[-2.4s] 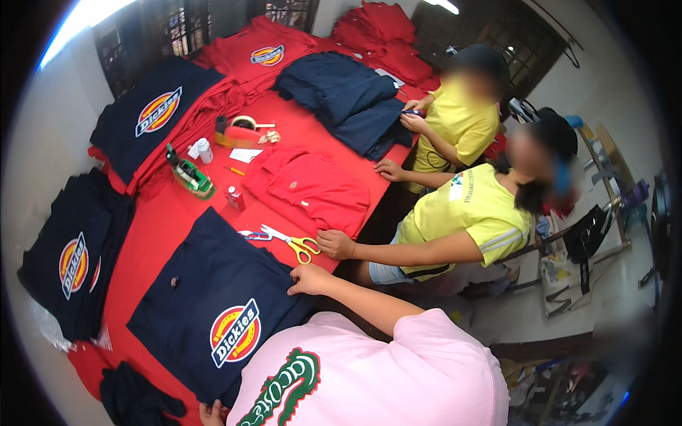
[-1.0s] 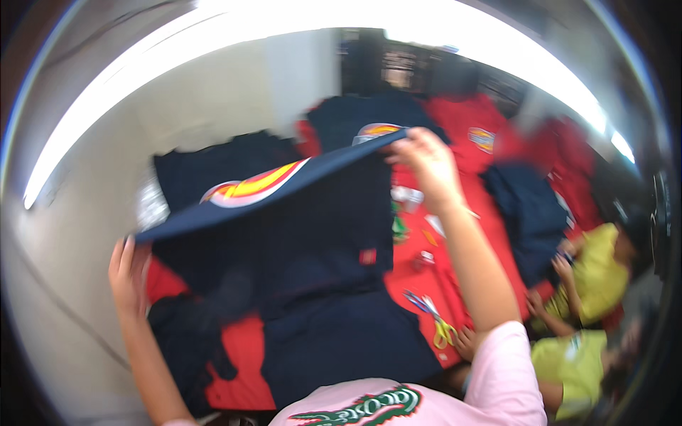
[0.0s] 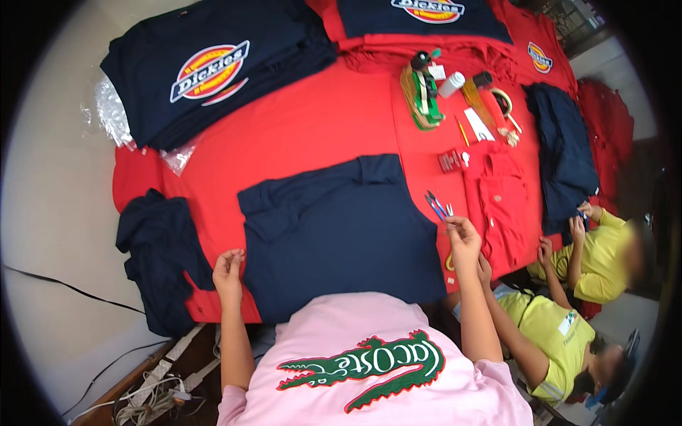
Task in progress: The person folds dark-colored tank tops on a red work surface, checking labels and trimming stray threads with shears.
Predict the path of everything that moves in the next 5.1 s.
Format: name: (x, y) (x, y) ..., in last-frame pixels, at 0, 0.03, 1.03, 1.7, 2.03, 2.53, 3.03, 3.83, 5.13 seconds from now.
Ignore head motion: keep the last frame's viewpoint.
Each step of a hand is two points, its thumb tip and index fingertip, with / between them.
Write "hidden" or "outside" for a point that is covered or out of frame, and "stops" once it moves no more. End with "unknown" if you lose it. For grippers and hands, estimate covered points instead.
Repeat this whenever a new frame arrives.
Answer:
navy Dickies tank top: (339, 236) (339, 236) (339, 236) (333, 218) (337, 213) (333, 229) (335, 272) (312, 271) (311, 242)
blue thread snips: (436, 206) (436, 206) (432, 211) (432, 200) (412, 179) (443, 192) (494, 215) (521, 203) (396, 227)
left hand: (239, 254)/(238, 251) (242, 254)/(241, 252) (284, 235)/(289, 221) (303, 156)/(303, 146) (313, 155)/(305, 147) (286, 205)/(276, 200) (252, 227)/(254, 234) (169, 233)/(169, 226) (263, 283)/(254, 278)
right hand: (448, 225)/(446, 220) (457, 233)/(455, 228) (435, 221)/(438, 211) (438, 206)/(438, 202) (399, 180)/(403, 175) (399, 139)/(401, 152) (467, 190)/(463, 201) (503, 178)/(489, 167) (383, 227)/(372, 231)

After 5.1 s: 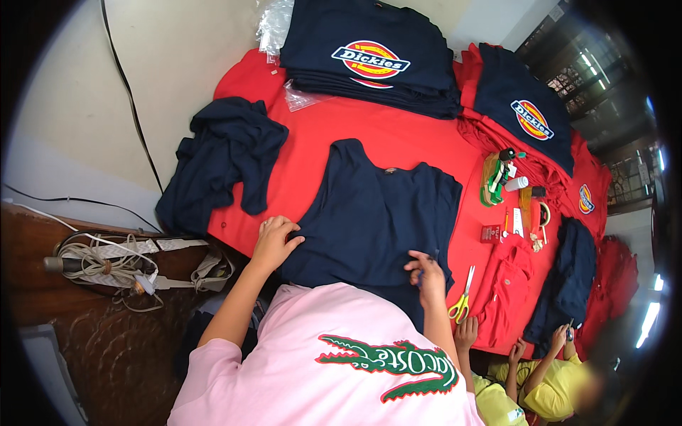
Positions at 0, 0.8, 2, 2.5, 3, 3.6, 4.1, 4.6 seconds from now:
blue thread snips: (435, 259) (375, 254) (358, 261) (358, 266) (359, 257) (348, 259) (347, 257) (350, 262)
left hand: (301, 240)/(296, 231) (337, 267)/(331, 255) (329, 264)/(330, 267) (332, 269)/(334, 272) (335, 266)/(334, 267) (337, 260)/(327, 257) stops
right hand: (423, 255)/(412, 254) (364, 256)/(362, 264) (351, 267)/(358, 266) (349, 270)/(357, 272) (357, 261)/(361, 263) (344, 268)/(351, 264) stops

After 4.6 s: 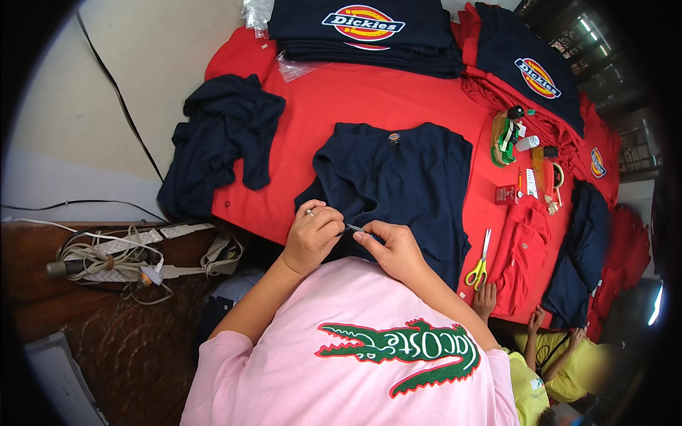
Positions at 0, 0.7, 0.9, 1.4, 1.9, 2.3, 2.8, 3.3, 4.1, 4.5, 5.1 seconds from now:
navy Dickies tank top: (392, 195) (388, 209) (389, 208) (393, 206) (393, 206) (400, 209) (396, 208) (396, 205) (389, 223) (399, 203) (392, 182)
blue thread snips: (359, 230) (491, 249) (474, 240) (501, 257) (493, 273) (504, 296) (491, 315) (487, 302) (529, 302) (589, 245) (458, 293)
left hand: (341, 229)/(339, 228) (314, 193)/(314, 183) (374, 217)/(381, 205) (427, 246)/(421, 242) (416, 257)/(422, 259) (424, 272)/(429, 277) (437, 281)/(440, 273) (439, 276)/(443, 267) (278, 232)/(273, 227) (292, 63)/(294, 50) (326, 251)/(320, 220)
right hand: (357, 237)/(362, 235) (473, 243)/(475, 240) (452, 239)/(460, 232) (463, 245)/(460, 240) (448, 258)/(453, 257) (454, 273)/(459, 273) (449, 290)/(453, 279) (451, 280)/(445, 274) (499, 292)/(497, 290) (563, 213)/(555, 209) (449, 290)/(447, 272)

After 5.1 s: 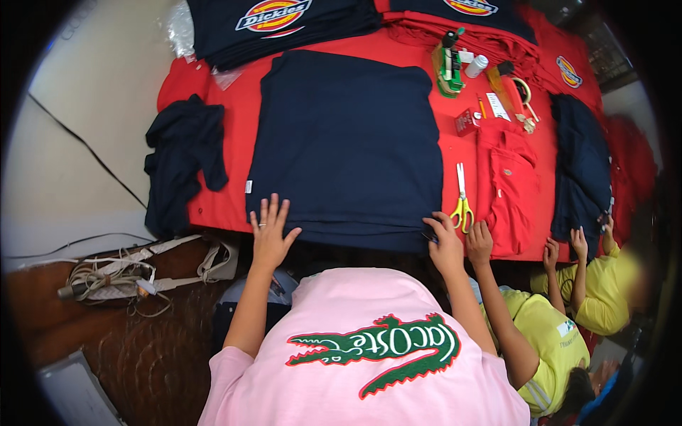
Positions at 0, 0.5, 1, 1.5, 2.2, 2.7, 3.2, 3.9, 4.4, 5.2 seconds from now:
navy Dickies tank top: (346, 149) (346, 149) (346, 149) (346, 146) (345, 136) (342, 134) (343, 134) (343, 134) (341, 133) (348, 135)
blue thread snips: (430, 235) (444, 232) (461, 189) (450, 174) stops
yellow-handled scissors: (462, 202) (462, 202) (462, 202) (461, 202) (387, 198) (369, 195) (370, 197) (357, 197) (352, 193) (358, 188)
left hand: (299, 229)/(285, 200) (253, 229)/(247, 211) (319, 216)/(321, 209) (295, 165)/(283, 157) (348, 173)/(336, 143) (337, 186)/(309, 142) (334, 183)/(314, 147) (322, 184)/(300, 149) (323, 186)/(298, 152) (321, 185)/(292, 150)
right hand: (436, 239)/(428, 221) (446, 233)/(441, 220) (456, 190)/(464, 176) (453, 217)/(464, 220) (397, 221)/(404, 202) (385, 215)/(392, 196) (382, 219)/(391, 206) (373, 218)/(381, 206) (366, 215)/(372, 205) (369, 215)/(374, 208)

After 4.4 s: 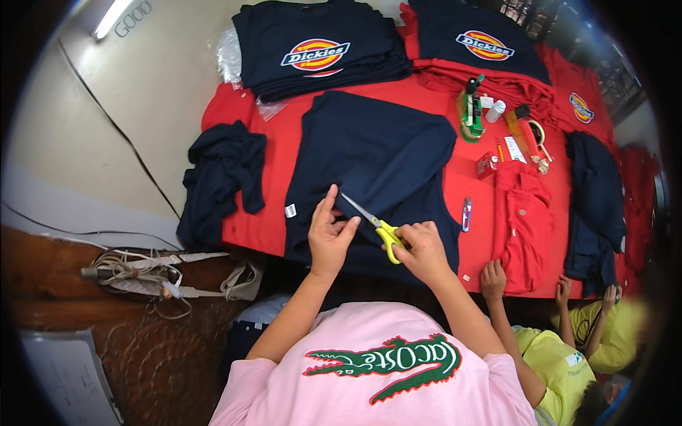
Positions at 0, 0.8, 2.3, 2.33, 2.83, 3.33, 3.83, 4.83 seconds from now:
navy Dickies tank top: (371, 174) (376, 176) (370, 176) (369, 176) (374, 183) (373, 185) (369, 186) (374, 223)
yellow-handled scissors: (379, 226) (384, 223) (387, 227) (387, 227) (459, 213) (492, 227) stops
left hand: (353, 220)/(333, 187) (351, 219)/(327, 186) (363, 217)/(348, 180) (364, 217)/(349, 180) (365, 215)/(352, 181) (365, 280)/(369, 276) (308, 250)/(292, 236) (345, 186)/(371, 189)
right hand: (390, 249)/(396, 240) (393, 249)/(397, 243) (396, 250)/(406, 237) (396, 250)/(406, 238) (457, 235)/(462, 233) (491, 244)/(499, 241) (446, 232)/(453, 216) (397, 231)/(442, 148)

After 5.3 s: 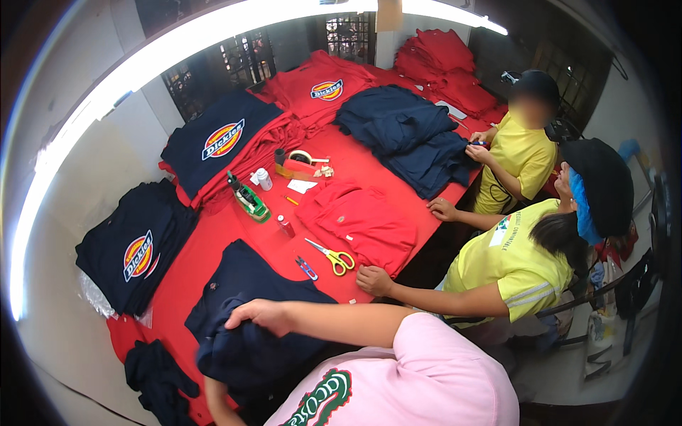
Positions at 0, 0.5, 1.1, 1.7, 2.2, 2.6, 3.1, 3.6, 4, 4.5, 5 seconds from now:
navy Dickies tank top: (247, 343) (199, 365) (140, 229) (167, 238) (136, 234) (220, 294) (192, 279) (245, 315) (247, 313) (250, 317) (264, 327)
left hand: (222, 362)/(219, 348) (176, 344)/(168, 331) (114, 354)/(101, 330) (72, 347)/(59, 332) unknown
right hand: (232, 326)/(228, 338) (268, 347)/(256, 349) (246, 201)/(235, 194) (273, 117)/(257, 118) (345, 11)/(333, 1) (283, 84)/(277, 85) (308, 198)/(314, 152) (359, 312)/(352, 309) (346, 311)/(335, 310) (361, 310)/(348, 302) (380, 337)/(378, 334)

